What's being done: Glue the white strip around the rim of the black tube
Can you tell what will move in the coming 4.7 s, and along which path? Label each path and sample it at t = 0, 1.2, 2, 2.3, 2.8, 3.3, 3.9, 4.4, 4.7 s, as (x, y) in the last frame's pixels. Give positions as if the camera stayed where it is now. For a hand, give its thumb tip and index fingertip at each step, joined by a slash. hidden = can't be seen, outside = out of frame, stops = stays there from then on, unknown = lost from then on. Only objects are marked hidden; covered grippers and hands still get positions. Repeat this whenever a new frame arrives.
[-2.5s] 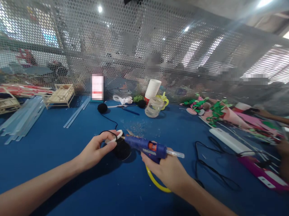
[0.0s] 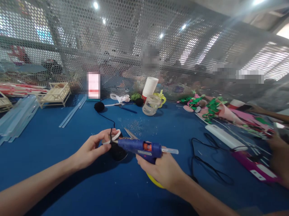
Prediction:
blue hot glue gun: (140, 148) (143, 140) (144, 141) (144, 142) (146, 130) (146, 124) (149, 128) stops
black tube with white rim: (118, 149) (118, 148) (118, 150) (118, 148) (118, 148) (118, 150) (118, 155) (119, 160) (120, 161)
left hand: (113, 143)/(106, 148) (112, 145)/(105, 148) (113, 145)/(106, 149) (113, 144)/(106, 148) (112, 145)/(105, 149) (112, 158)/(112, 162) (112, 160)/(113, 164) (117, 151)/(111, 155) (117, 151)/(112, 156)
right hand: (139, 155)/(141, 159) (141, 148)/(144, 153) unknown

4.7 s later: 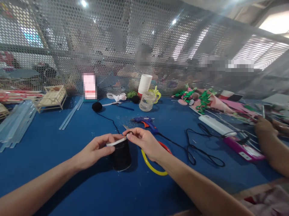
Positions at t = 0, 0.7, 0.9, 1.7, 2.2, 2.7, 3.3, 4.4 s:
blue hot glue gun: (146, 122) (146, 122) (146, 122) (146, 122) (146, 122) (146, 122) (146, 122) (142, 117)
black tube with white rim: (121, 154) (121, 154) (121, 153) (120, 156) (119, 158) (119, 160) (120, 161) (117, 142)
left hand: (117, 146)/(112, 151) (115, 146)/(114, 149) (112, 147)/(112, 147) (118, 149)/(115, 150) (119, 149)/(116, 151) (118, 149)/(114, 153) (119, 149)/(116, 153) (111, 139)/(108, 143)
right hand: (126, 134)/(126, 135) (128, 135)/(128, 137) (127, 136)/(127, 137) (126, 138)/(129, 142) (125, 141)/(128, 145) (125, 143)/(129, 148) (123, 145)/(128, 151) (145, 122)/(146, 117)

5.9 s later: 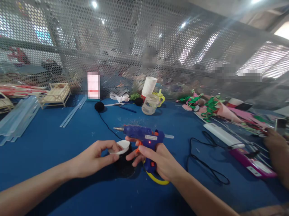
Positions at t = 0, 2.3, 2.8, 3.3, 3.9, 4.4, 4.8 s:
blue hot glue gun: (144, 135) (140, 144) (140, 143) (141, 142) stops
black tube with white rim: (124, 160) (117, 142) stops
left hand: (120, 153)/(116, 160) (113, 138)/(111, 142) (113, 137)/(111, 142) (112, 138)/(108, 143) (112, 139)/(107, 143) stops
right hand: (138, 146)/(132, 143) (136, 150)/(136, 151) (137, 149)/(135, 151) (137, 150)/(141, 156) (137, 149)/(138, 152) (137, 147)/(141, 153) (137, 147)/(141, 153)

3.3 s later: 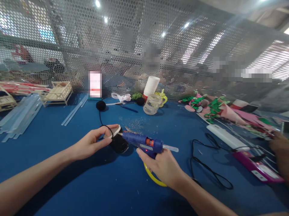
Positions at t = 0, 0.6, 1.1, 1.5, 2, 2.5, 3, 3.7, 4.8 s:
blue hot glue gun: (143, 142) (144, 141) (144, 140) (144, 140) (144, 139) (144, 137) (145, 135) (144, 135) (149, 124)
left hand: (113, 137)/(109, 142) (113, 138)/(108, 142) (114, 139)/(108, 142) (114, 138)/(107, 143) (113, 139)/(107, 143) (113, 139)/(107, 143) (113, 140)/(106, 143) (112, 140)/(105, 144) (110, 144)/(107, 146)

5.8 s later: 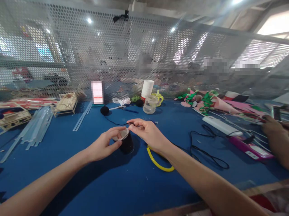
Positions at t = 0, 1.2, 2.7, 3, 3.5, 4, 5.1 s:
blue hot glue gun: (152, 124) (152, 124) (152, 124) (152, 124) (152, 124) (148, 124) (142, 139)
black tube with white rim: (126, 142) (132, 154) (128, 153) (128, 155) (127, 142) (127, 138) (124, 138)
left hand: (122, 142)/(120, 144) (124, 144)/(123, 148) (129, 146)/(124, 148) (130, 144)/(126, 148) (124, 139)/(122, 141) (122, 139)/(120, 140) (120, 134)/(117, 138)
right hand: (129, 127)/(130, 131) (137, 134)/(139, 137) (133, 138)/(138, 141) (131, 142)/(135, 146) (154, 118)/(148, 118) (153, 130)/(154, 129) (141, 144)/(140, 145)

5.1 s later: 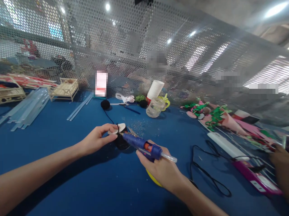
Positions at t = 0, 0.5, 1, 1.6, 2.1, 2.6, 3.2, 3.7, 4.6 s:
blue hot glue gun: (142, 146) (144, 144) (142, 145) (146, 141) (148, 139) (150, 137) (148, 138) (148, 137) (149, 136)
right hand: (138, 150)/(138, 152) (140, 148)/(138, 151) (140, 149)/(138, 151) (143, 147)/(140, 150) (142, 147)/(146, 154) (142, 144)/(144, 151) (142, 147)/(143, 152) unknown

